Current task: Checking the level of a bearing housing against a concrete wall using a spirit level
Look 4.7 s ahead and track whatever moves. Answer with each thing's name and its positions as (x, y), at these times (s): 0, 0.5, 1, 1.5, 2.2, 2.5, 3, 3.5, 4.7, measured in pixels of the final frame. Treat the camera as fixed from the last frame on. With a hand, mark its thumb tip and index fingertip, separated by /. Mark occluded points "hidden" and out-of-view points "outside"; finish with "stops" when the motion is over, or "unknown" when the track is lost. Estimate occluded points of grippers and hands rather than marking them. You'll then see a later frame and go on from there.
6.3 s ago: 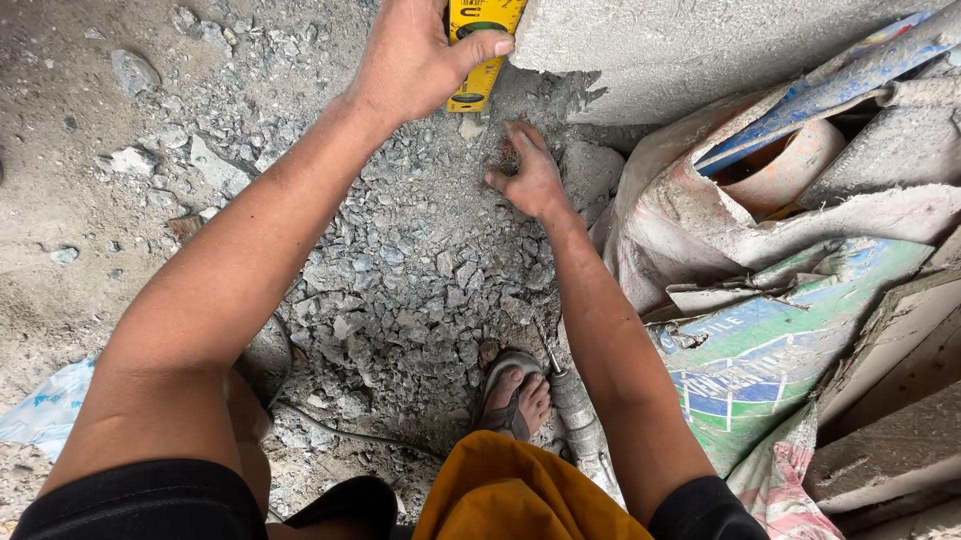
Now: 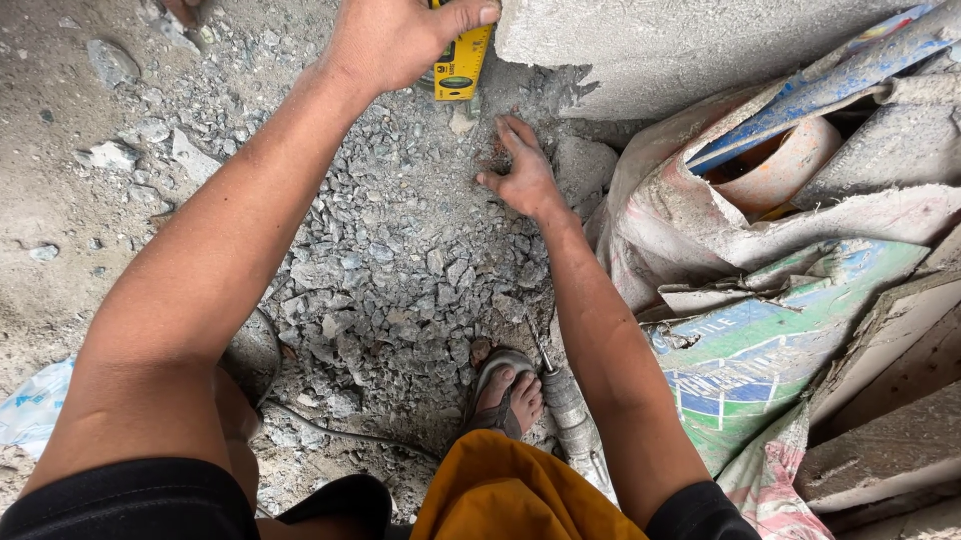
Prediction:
yellow spirit level: hidden hidden (317, 85) (459, 232) (714, 413) hidden hidden hidden hidden
right hand: (478, 178)/(497, 115) (477, 177)/(496, 115) (466, 181)/(494, 128) (453, 278)/(453, 241) (704, 477)/(739, 435) unknown

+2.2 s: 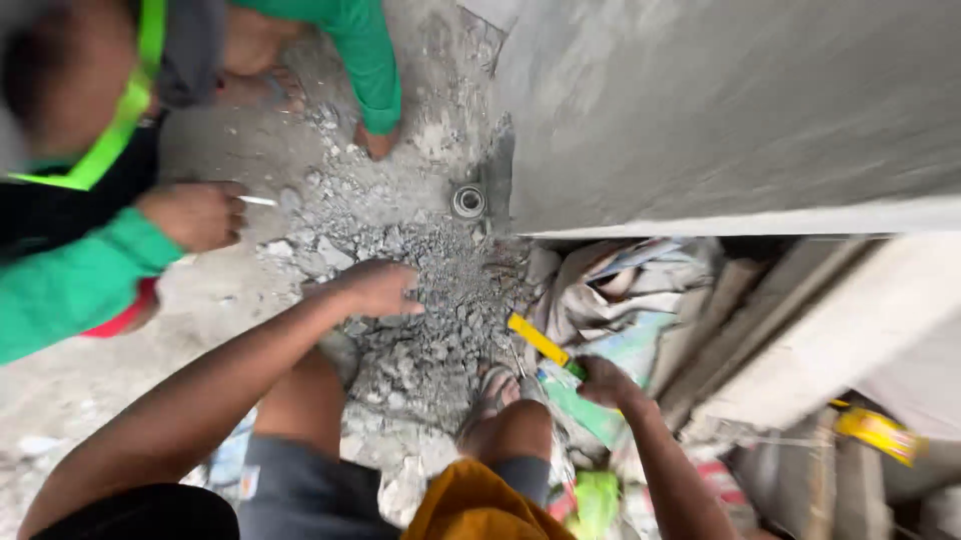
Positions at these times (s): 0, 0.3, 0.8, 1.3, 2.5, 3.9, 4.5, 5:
yellow spirit level: (562, 357) outside outside outside hidden (398, 207) (404, 206) (400, 214)
left hand: (425, 308)/(406, 298) (199, 343)/(199, 288) unknown
right hand: (570, 385)/(574, 361) outside outside outside unknown

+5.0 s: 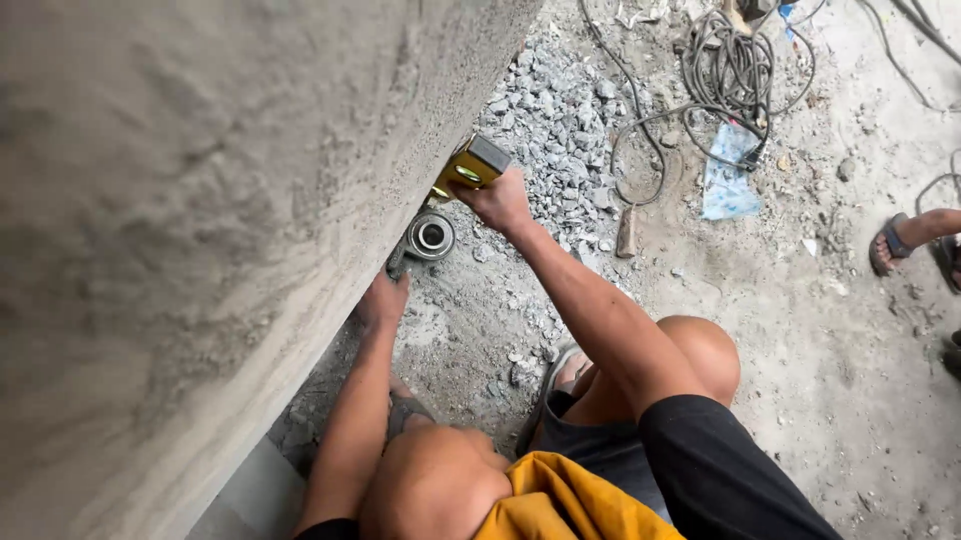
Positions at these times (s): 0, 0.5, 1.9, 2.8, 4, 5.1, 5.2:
yellow spirit level: (467, 170) (461, 175) (495, 209) (462, 175) (452, 189) (445, 204) (440, 207)
left hand: (403, 268)/(380, 252) (404, 263)/(384, 254) (463, 273)/(453, 236) (428, 298)/(424, 288) (470, 313)/(465, 305) stops
right hand: (449, 187)/(451, 170) (445, 187)/(451, 169) (487, 184)/(504, 169) (453, 173)/(465, 148) (476, 154)/(466, 150) (461, 207)/(462, 203) (459, 206)/(461, 204)

